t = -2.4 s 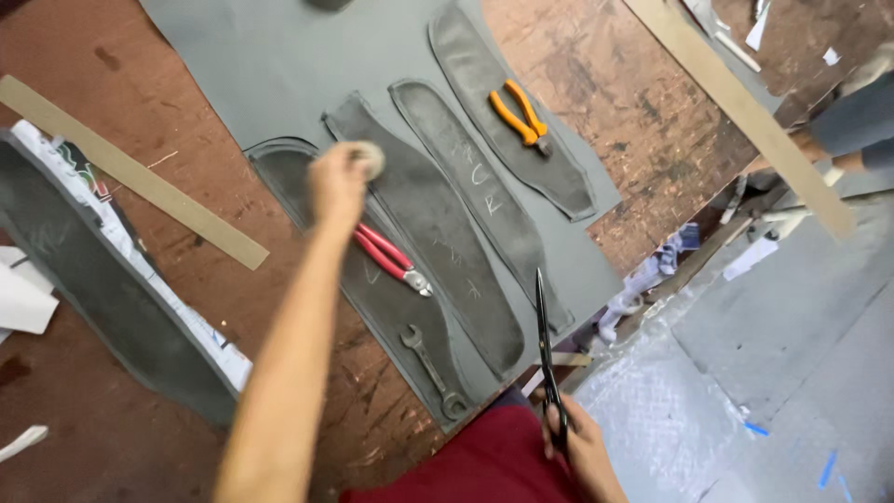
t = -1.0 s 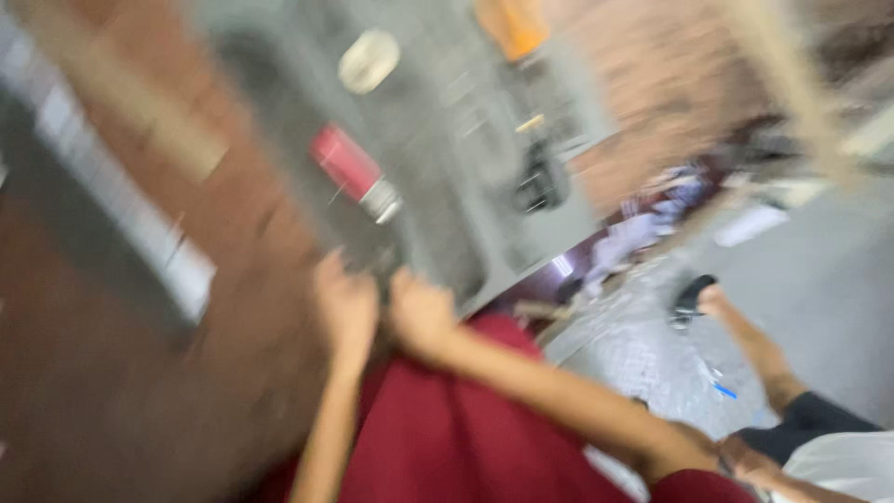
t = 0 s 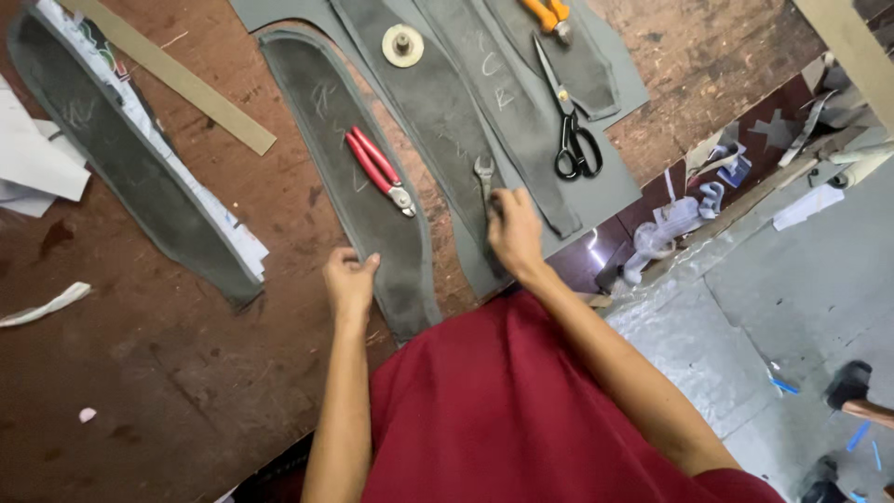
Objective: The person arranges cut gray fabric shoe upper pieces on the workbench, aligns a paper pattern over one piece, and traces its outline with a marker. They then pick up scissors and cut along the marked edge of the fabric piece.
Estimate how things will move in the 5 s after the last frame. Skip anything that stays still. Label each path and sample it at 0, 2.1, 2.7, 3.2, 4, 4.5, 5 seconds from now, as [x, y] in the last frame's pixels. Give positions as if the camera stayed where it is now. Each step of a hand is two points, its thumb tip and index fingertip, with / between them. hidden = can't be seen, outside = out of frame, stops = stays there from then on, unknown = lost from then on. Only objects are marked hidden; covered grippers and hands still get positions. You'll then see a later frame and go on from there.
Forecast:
steel wrench: [487, 189] [495, 212] stops
dark fabric pattern piece marked L: [356, 182] [355, 179] [271, 226] [292, 277] stops
left hand: [378, 254]/[363, 252] [346, 188]/[330, 189] [246, 255]/[231, 238] [412, 340]/[398, 280] [402, 351]/[378, 285] stops

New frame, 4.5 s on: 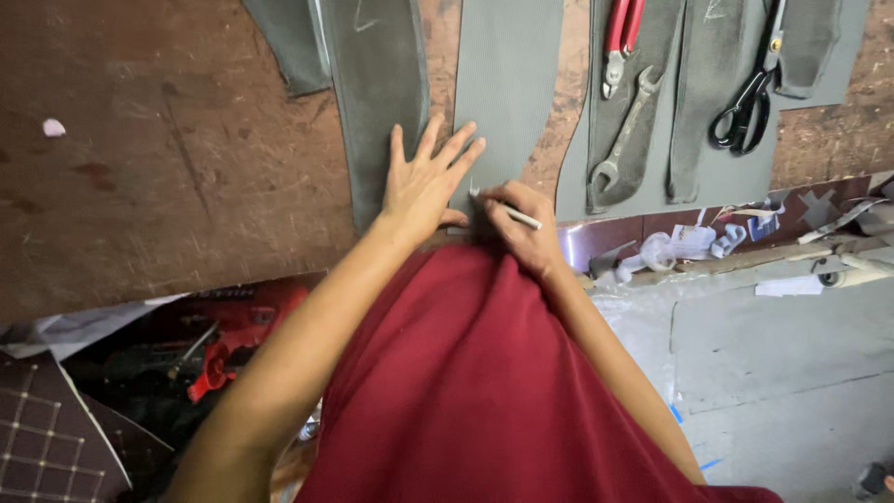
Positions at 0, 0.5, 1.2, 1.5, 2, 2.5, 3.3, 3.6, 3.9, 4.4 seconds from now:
white marker pencil: [514, 214] [512, 207] [542, 210] [525, 230] [510, 241] [515, 251] [519, 243] [515, 263] [525, 254] [514, 270]
right hand: [489, 203]/[483, 196] [492, 196]/[485, 189] [520, 199]/[514, 193] [504, 215]/[491, 207] [492, 224]/[488, 214] [495, 235]/[493, 225] [502, 227]/[500, 217] [496, 247]/[493, 238] [503, 236]/[502, 228] [493, 248]/[493, 243]

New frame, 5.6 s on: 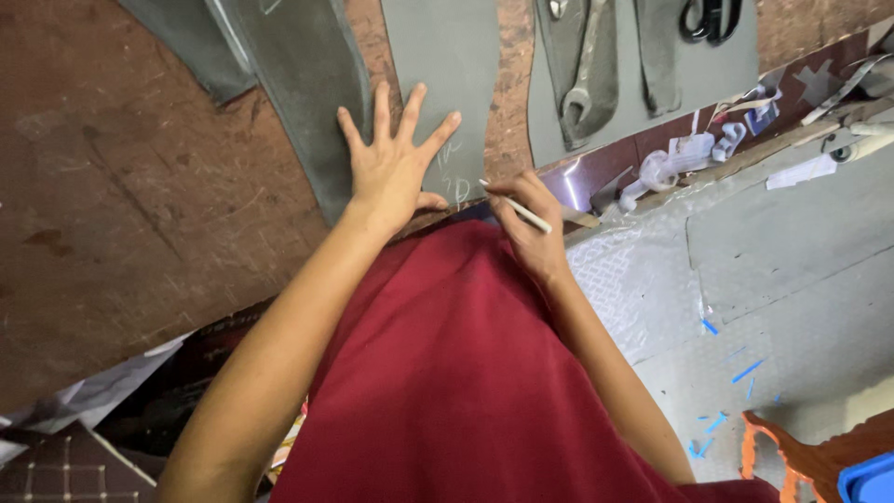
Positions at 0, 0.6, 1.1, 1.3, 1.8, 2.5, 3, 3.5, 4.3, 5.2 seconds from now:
dark fabric pattern piece marked L: [307, 70] [307, 70] [307, 70] [307, 70] [307, 70] [307, 70] outside [339, 6] outside [5, 151]
light gray cut fabric piece: [444, 70] [444, 70] outside outside hidden hidden hidden hidden hidden hidden
white marker pencil: [522, 211] [587, 194] [583, 205] [612, 186] [563, 138] [559, 99] [473, 106] [450, 121] [407, 152] [613, 42]
left hand: [443, 211]/[458, 116] [424, 132]/[422, 71] [442, 11]/outside outside unknown
right hand: [496, 199]/[490, 190] [553, 196]/[530, 170] [558, 212]/[536, 179] [581, 195]/[562, 160] [544, 151]/[521, 121] [527, 101]/[510, 94] [452, 113]/[444, 98] [443, 63]/[431, 42] [392, 172]/[373, 148] [598, 44]/[621, 33]

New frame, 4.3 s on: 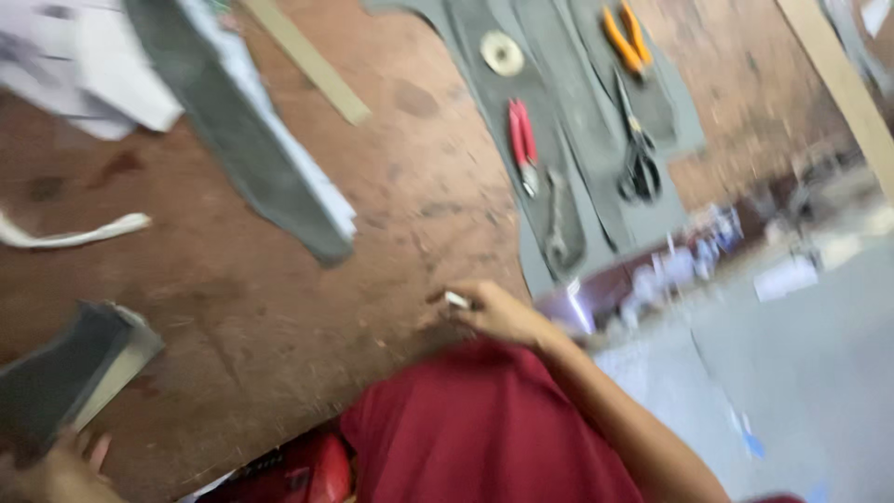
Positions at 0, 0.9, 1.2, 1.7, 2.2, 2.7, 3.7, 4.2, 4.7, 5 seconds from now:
dark fabric pattern piece marked L: [77, 377] [156, 312] stops
white marker pencil: [457, 300] [597, 210] [601, 211] [594, 216] [621, 190] [615, 191] [621, 203] [641, 149] [624, 225] [631, 265]
left hand: [47, 425]/outside [506, 145]/[504, 108] [528, 143]/[519, 108] [510, 149]/[507, 121] [566, 131]/[553, 85] [581, 137]/[565, 81] [579, 138]/[563, 81] [604, 145]/[602, 86] stops
right hand: [446, 317]/[430, 299] [586, 212]/[602, 204] [589, 212]/[600, 206] [595, 219]/[594, 195] [607, 192]/[624, 167] [598, 194]/[619, 166] [609, 204]/[625, 179] [634, 146]/[647, 136] [619, 230]/[621, 200] [626, 268]/[625, 238]

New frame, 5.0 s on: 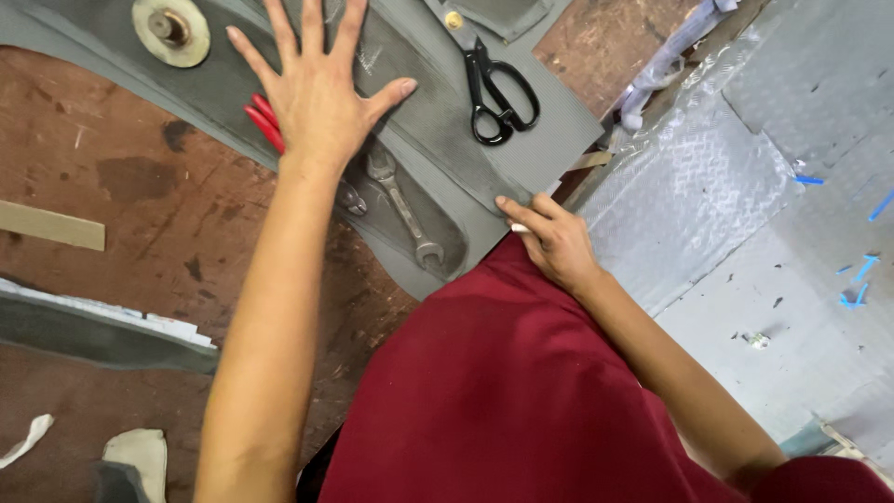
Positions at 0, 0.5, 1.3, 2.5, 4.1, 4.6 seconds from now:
round cream disc weight: [170, 28] [170, 28] [170, 28] [102, 13] hidden [208, 109]
steel wrench: [405, 212] [405, 212] [405, 212] [405, 212] [405, 212] [396, 189]
white marker pencil: [520, 228] [518, 230] [477, 192] [167, 25] [521, 189] [417, 214]
left hand: [414, 89]/outside [396, 78]/outside [316, 40]/outside unknown
right hand: [518, 228]/[500, 198] [512, 231]/[505, 208] [470, 196]/[462, 166] [180, 39]/outside [506, 184]/[502, 167] [401, 224]/[411, 179]

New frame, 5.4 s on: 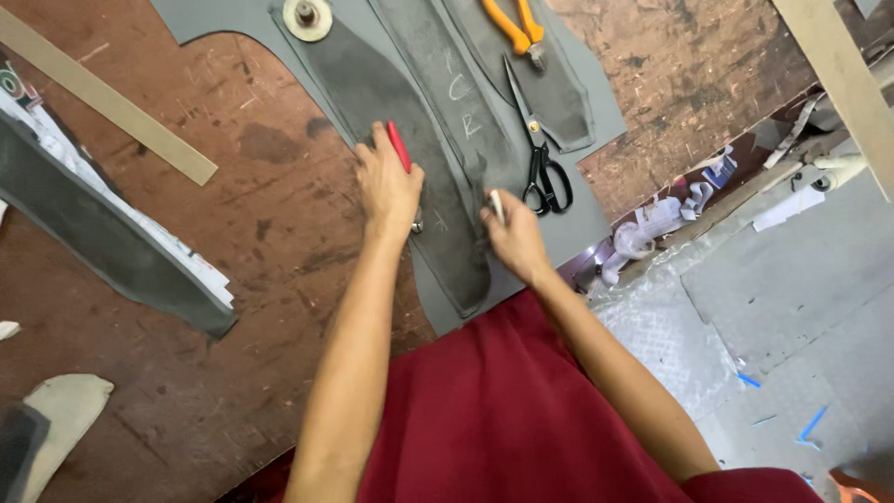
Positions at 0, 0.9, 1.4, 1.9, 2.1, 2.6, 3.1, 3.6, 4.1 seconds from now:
steel wrench: [479, 196] [492, 182] stops
red-handled pliers: [401, 156] [297, 213] stops
white marker pencil: [496, 207] [460, 209] [705, 100] [516, 194] [463, 156] [354, 254] [400, 244] [393, 250] [460, 263]
dark curved fabric pattern piece: [405, 140] [399, 173] outside outside hidden hidden hidden hidden hidden
dark fabric pattern piece with chalk scribble: [98, 238] [98, 238] [98, 238] [98, 238] [98, 238] [98, 238] [49, 204] [50, 316] [371, 236]
left hand: [413, 167]/[371, 122] [370, 209]/[387, 144] outside outside [286, 190]/[262, 122] [95, 337]/[39, 298] [81, 249]/[54, 244] outside/[9, 307] [279, 90]/[332, 48]
right hand: [486, 212]/[486, 198] [447, 233]/[449, 224] [622, 90]/[628, 63] [492, 196]/[479, 193] [439, 161]/[430, 165] [353, 262]/[356, 252] [389, 254]/[390, 239] [365, 269]/[357, 219] [431, 287]/[435, 258]

